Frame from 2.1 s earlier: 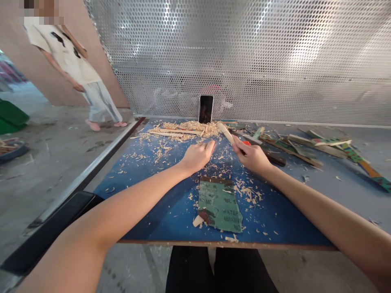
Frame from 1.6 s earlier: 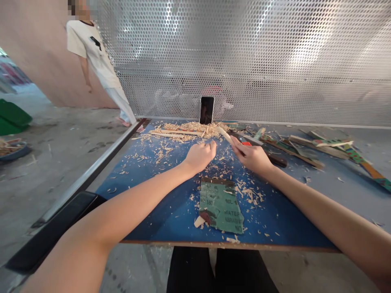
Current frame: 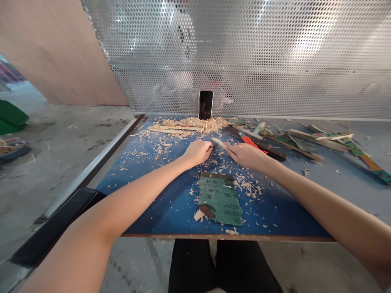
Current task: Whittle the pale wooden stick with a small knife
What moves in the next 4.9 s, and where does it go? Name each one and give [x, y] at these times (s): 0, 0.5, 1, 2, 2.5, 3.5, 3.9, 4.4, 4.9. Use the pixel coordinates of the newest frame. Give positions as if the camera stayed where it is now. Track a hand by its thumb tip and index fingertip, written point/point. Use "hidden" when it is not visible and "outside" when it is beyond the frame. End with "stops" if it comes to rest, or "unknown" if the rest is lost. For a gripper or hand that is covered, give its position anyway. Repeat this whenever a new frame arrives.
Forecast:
right hand: [227, 151]/[224, 144] [226, 153]/[223, 144] [226, 149]/[224, 144] [220, 146]/[223, 148] [219, 145]/[219, 145] stops

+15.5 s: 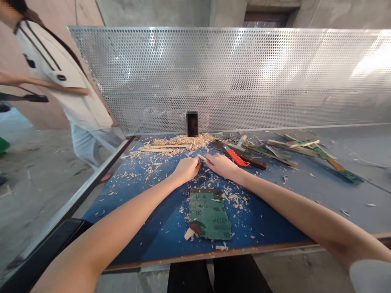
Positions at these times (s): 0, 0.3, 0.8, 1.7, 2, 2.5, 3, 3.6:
pale wooden stick: [205, 160] [205, 159] [206, 158] [208, 157] [204, 160] [205, 159] [217, 150] [217, 156]
right hand: [207, 159]/[208, 160] [206, 158]/[208, 160] [206, 159]/[208, 161] [210, 159]/[206, 157] [207, 161]/[203, 158] [207, 160]/[204, 158] [213, 145]/[210, 154] [216, 149]/[213, 161]

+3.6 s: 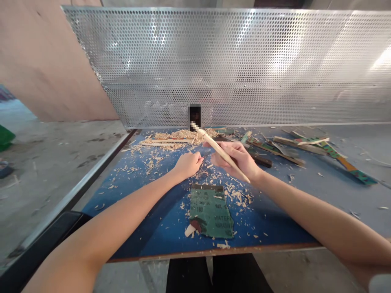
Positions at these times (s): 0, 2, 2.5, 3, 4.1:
pale wooden stick: [221, 152] [210, 153] [208, 155] hidden [207, 155]
right hand: [221, 144]/[216, 157] [210, 154]/[206, 152] [208, 156]/[204, 156] unknown

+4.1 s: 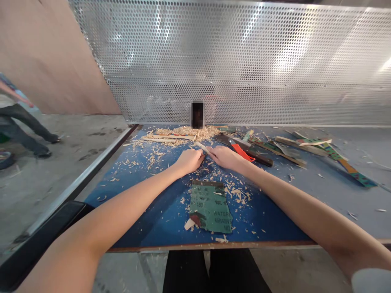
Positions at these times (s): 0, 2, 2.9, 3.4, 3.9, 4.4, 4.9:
pale wooden stick: [208, 152] [210, 155] [219, 152] [220, 154] [220, 150] [216, 147] [233, 154]
right hand: [209, 154]/[206, 151] [210, 153]/[199, 153] [217, 154]/[214, 155] [223, 157]/[217, 156] [222, 154]/[216, 147] [219, 155]/[221, 155] [238, 137]/[240, 160]

